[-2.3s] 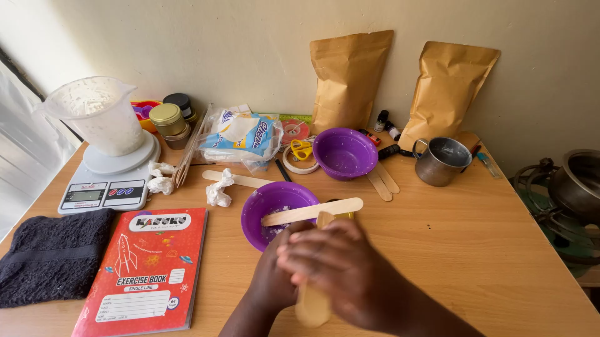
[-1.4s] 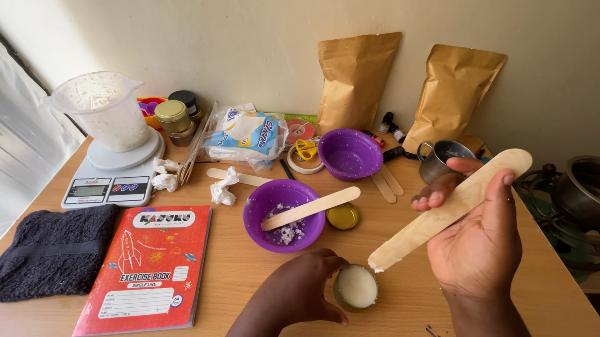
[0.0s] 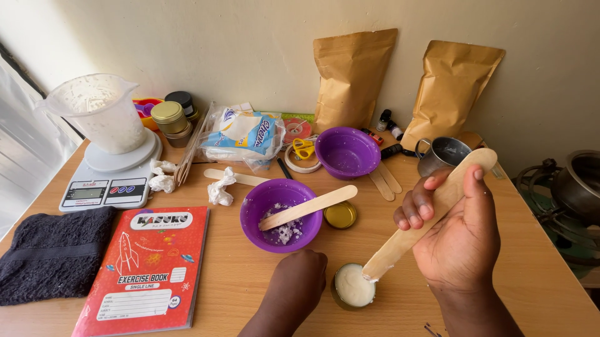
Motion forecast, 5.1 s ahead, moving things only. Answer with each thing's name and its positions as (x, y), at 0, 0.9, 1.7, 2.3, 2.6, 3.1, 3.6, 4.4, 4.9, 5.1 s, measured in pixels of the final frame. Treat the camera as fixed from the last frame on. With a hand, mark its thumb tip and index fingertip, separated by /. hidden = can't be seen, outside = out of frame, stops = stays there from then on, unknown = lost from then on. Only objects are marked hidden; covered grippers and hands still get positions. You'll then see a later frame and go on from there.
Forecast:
wide wooden craft stick: (430, 214) (423, 216) (424, 215) (430, 215) (433, 215) (429, 216) (433, 217) (423, 217) (420, 218) (417, 223)
left hand: (317, 273)/(316, 275) (352, 312)/(342, 271) (314, 274)/(319, 279) (296, 227)/(296, 219) (315, 262)/(327, 245) (314, 271)/(314, 281) (319, 247)/(310, 257) (294, 229)/(281, 206) (339, 267)/(306, 251) outside/(358, 250)
right hand: (479, 170)/(432, 189) (466, 172)/(423, 191) (465, 170)/(421, 191) (473, 171)/(428, 192) (476, 171)/(430, 192) (473, 171)/(427, 192) (478, 172)/(431, 193) (464, 172)/(420, 193) (461, 174)/(415, 195) (457, 180)/(410, 200)

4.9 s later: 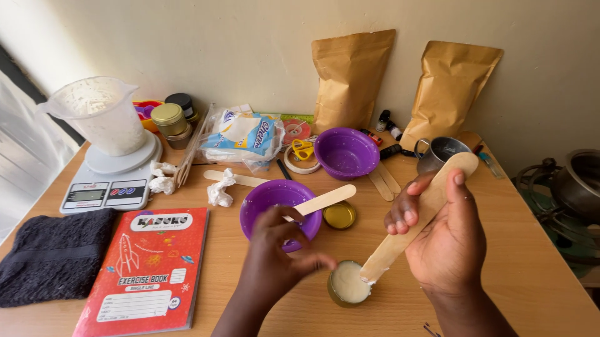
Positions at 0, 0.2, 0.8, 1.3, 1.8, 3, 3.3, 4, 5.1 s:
wide wooden craft stick: (419, 217) (416, 222) (384, 218) (370, 226) (369, 221) (361, 227) (355, 234) (369, 222) (370, 219)
small round tin of white wax: (350, 284) (350, 284) (343, 277) stops
left hand: (338, 267)/(305, 250) outside/(358, 249) (346, 309)/(332, 259) (350, 308)/(337, 260) (349, 309)/(335, 260) (350, 311)/(337, 263) (349, 310)/(336, 264) (350, 309)/(338, 259) (349, 309)/(338, 259)
right hand: (459, 173)/(414, 194) (456, 179)/(408, 200) (404, 179)/(382, 183) (392, 198)/(362, 212) (386, 184)/(366, 198) (379, 184)/(365, 196) (373, 193)/(361, 203) (377, 191)/(363, 201) (386, 177)/(371, 190)

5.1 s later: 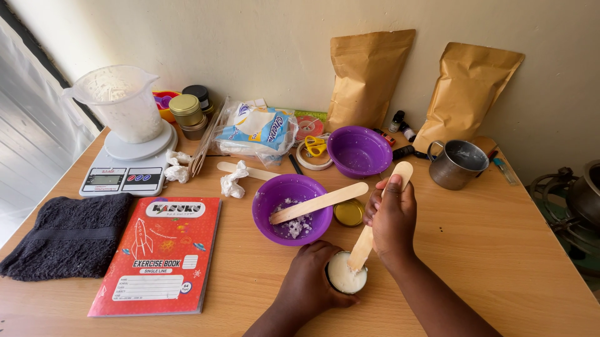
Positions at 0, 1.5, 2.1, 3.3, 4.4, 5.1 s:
wide wooden craft stick: (380, 217) (368, 232) (385, 220) (373, 224) (383, 218) (376, 222)
right hand: (398, 176)/(382, 189) (389, 189)/(375, 200) (404, 188)/(387, 203) (394, 181)/(383, 198) stops

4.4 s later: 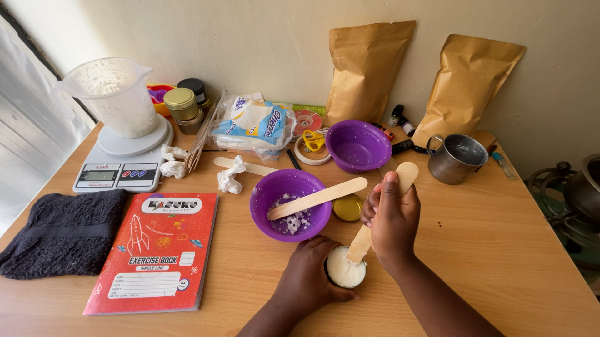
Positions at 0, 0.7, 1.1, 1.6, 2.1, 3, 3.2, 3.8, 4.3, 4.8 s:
wide wooden craft stick: (382, 213) (375, 218) (374, 219) (371, 223) (390, 212) (384, 214) (384, 215) (376, 223) (370, 228) (372, 226)
right hand: (393, 174)/(380, 191) (390, 174)/(379, 190) (392, 174)/(380, 191) (389, 179)/(378, 193) (408, 170)/(393, 188) (392, 171)/(384, 186) (393, 171)/(384, 185) (387, 179)/(379, 192) (384, 184)/(375, 196) (391, 183)/(379, 195)

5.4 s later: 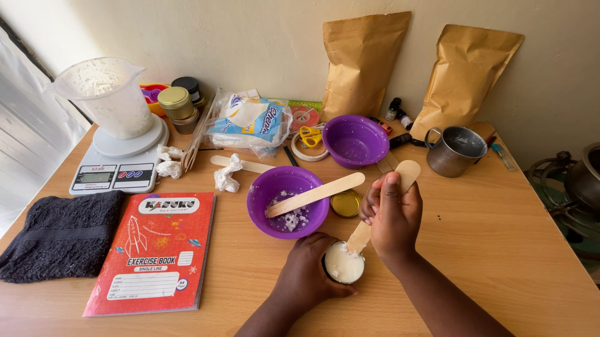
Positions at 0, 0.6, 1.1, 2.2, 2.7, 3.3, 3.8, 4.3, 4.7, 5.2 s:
wide wooden craft stick: (382, 208) (380, 208) (372, 213) (383, 207) (383, 207) (379, 206) (374, 210) (374, 215) (366, 224) (384, 207)
right hand: (394, 175)/(378, 189) (396, 169)/(381, 184) (389, 170)/(378, 185) (401, 166)/(386, 181) (391, 170)/(380, 183) (386, 166)/(378, 180) (385, 167)/(376, 181) (388, 171)/(378, 185) (379, 180)/(371, 192) (399, 168)/(383, 184)

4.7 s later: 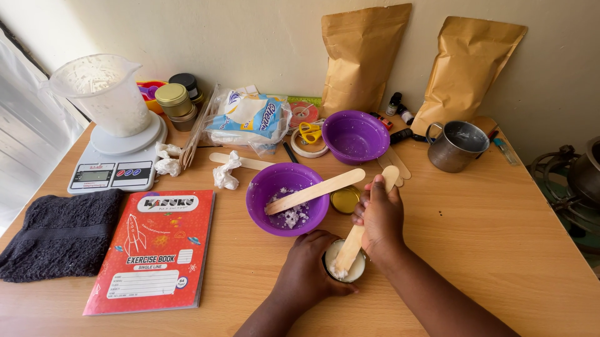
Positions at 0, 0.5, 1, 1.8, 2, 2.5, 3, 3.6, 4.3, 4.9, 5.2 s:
wide wooden craft stick: (366, 221) (384, 204) (378, 206) (375, 212) (373, 213) (385, 208) (380, 210) (371, 212) (379, 207) (375, 210) (375, 213)
right hand: (379, 177)/(371, 189) (398, 164)/(382, 181) (384, 168)/(374, 182) (392, 169)/(381, 183) (391, 171)/(380, 184) (398, 177)/(383, 192) (397, 177)/(381, 196) (388, 168)/(380, 184) (384, 170)/(374, 189) (387, 167)/(377, 181) (388, 170)/(378, 183)

